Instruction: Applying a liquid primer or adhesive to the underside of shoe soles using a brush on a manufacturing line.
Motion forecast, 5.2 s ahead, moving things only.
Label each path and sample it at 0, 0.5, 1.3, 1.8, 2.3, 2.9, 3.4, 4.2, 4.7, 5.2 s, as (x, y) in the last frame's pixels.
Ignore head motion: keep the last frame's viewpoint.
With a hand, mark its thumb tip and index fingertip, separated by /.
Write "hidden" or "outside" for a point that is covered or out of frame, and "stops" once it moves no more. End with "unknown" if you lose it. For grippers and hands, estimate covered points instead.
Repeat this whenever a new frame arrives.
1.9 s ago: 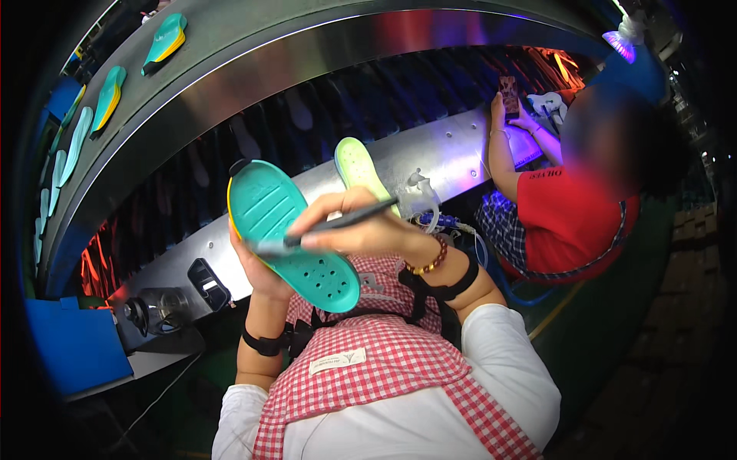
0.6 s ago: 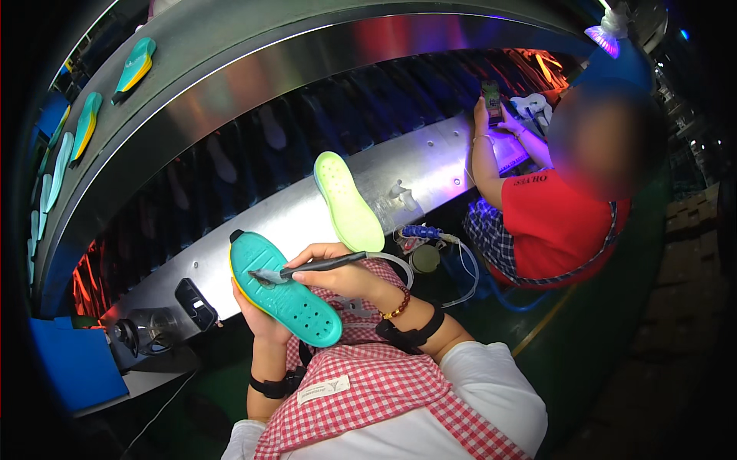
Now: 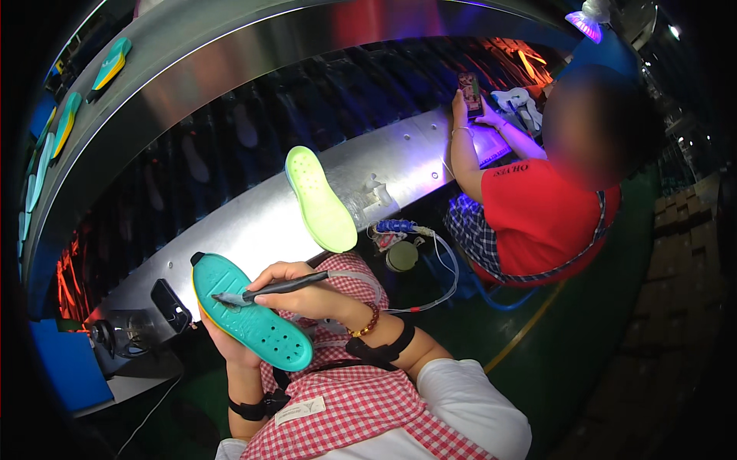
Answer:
teal shoe sole with yellow edge: (249, 313) (257, 315) (257, 318) (255, 316) (251, 315) (253, 305) (221, 306) (165, 306) (171, 295) (205, 242)
black glue brush with feed tube: (273, 289) (286, 296) (287, 301) (277, 298) (271, 300) (276, 286) (278, 327) (288, 328) (280, 304) (277, 305)
left hand: (201, 302)/(228, 282) (208, 304)/(236, 284) (210, 306)/(238, 285) (209, 303)/(233, 284) (210, 306)/(227, 286) (203, 291)/(240, 268) (168, 303)/(211, 264) (128, 335)/(155, 270) (129, 315)/(161, 259) (184, 298)/(216, 258)
right hand: (260, 302)/(251, 292) (272, 309)/(262, 298) (274, 313)/(264, 302) (264, 308)/(256, 299) (262, 312)/(252, 301) (275, 294)/(264, 282) (278, 341)/(260, 336) (290, 339)/(271, 332) (285, 320)/(266, 309) (276, 317)/(260, 304)

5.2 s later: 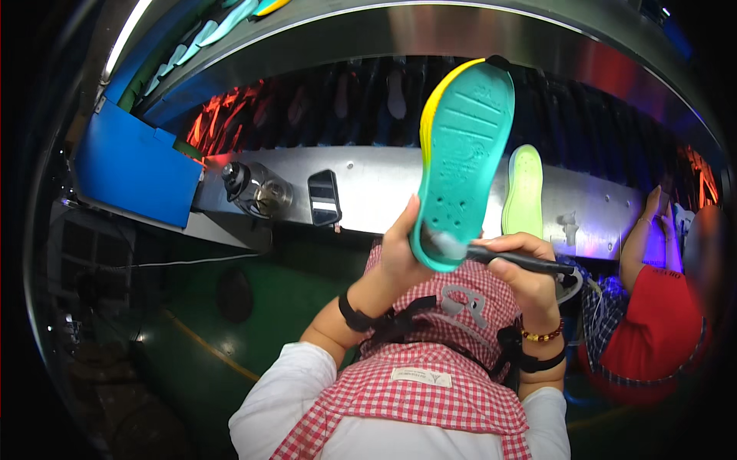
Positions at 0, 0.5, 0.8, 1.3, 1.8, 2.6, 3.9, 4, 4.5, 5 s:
teal shoe sole with yellow edge: (463, 161) (495, 232) (476, 242) (447, 227) (448, 241) (408, 206) (439, 171) (434, 173) (450, 167) (481, 234)
black glue brush with feed tube: (502, 256) (516, 299) (516, 290) (516, 311) (499, 246) (489, 289) (486, 254) (483, 273) (494, 275) (500, 309)
left hand: (402, 191)/(457, 181) (448, 219)/(478, 231) (441, 219)/(468, 234) (383, 195)/(428, 203) (396, 189)/(465, 193) (342, 181)/(423, 162) (386, 184)/(448, 168) (388, 182)/(440, 165) (387, 172)/(437, 164) (447, 204)/(476, 216)
right hand: (492, 266)/(486, 246) (503, 309)/(496, 297) (513, 298)/(504, 288) (514, 325)/(505, 316) (489, 252)/(488, 234) (475, 295)/(472, 282) (489, 261)/(484, 244) (481, 279)/(474, 261) (485, 284)/(477, 269) (494, 315)/(478, 302)

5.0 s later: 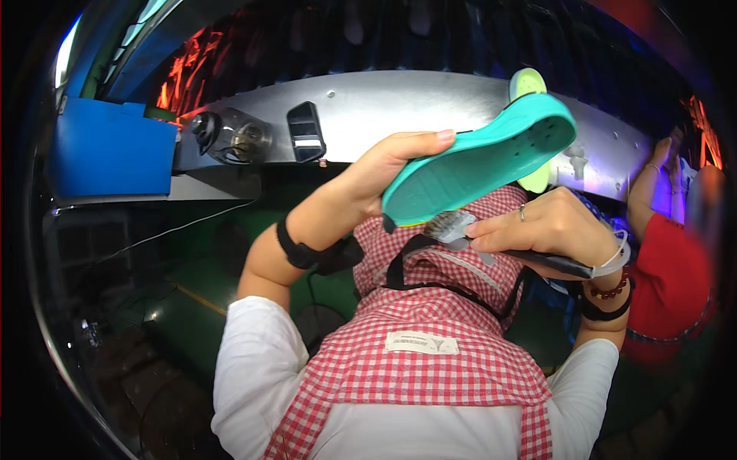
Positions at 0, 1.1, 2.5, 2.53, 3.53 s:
teal shoe sole with yellow edge: (481, 161) (470, 144) (422, 119) (419, 120) outside
black glue brush with feed tube: (512, 248) (512, 175) (468, 181) (474, 186) (574, 198)
left hand: (442, 121)/(478, 136) (452, 128)/(471, 134) (395, 107)/(423, 107) (394, 108)/(423, 108) (353, 117)/(332, 100)
right hand: (505, 254)/(486, 240) (490, 177)/(482, 167) (468, 202)/(453, 171) (484, 196)/(464, 170) (591, 210)/(582, 198)

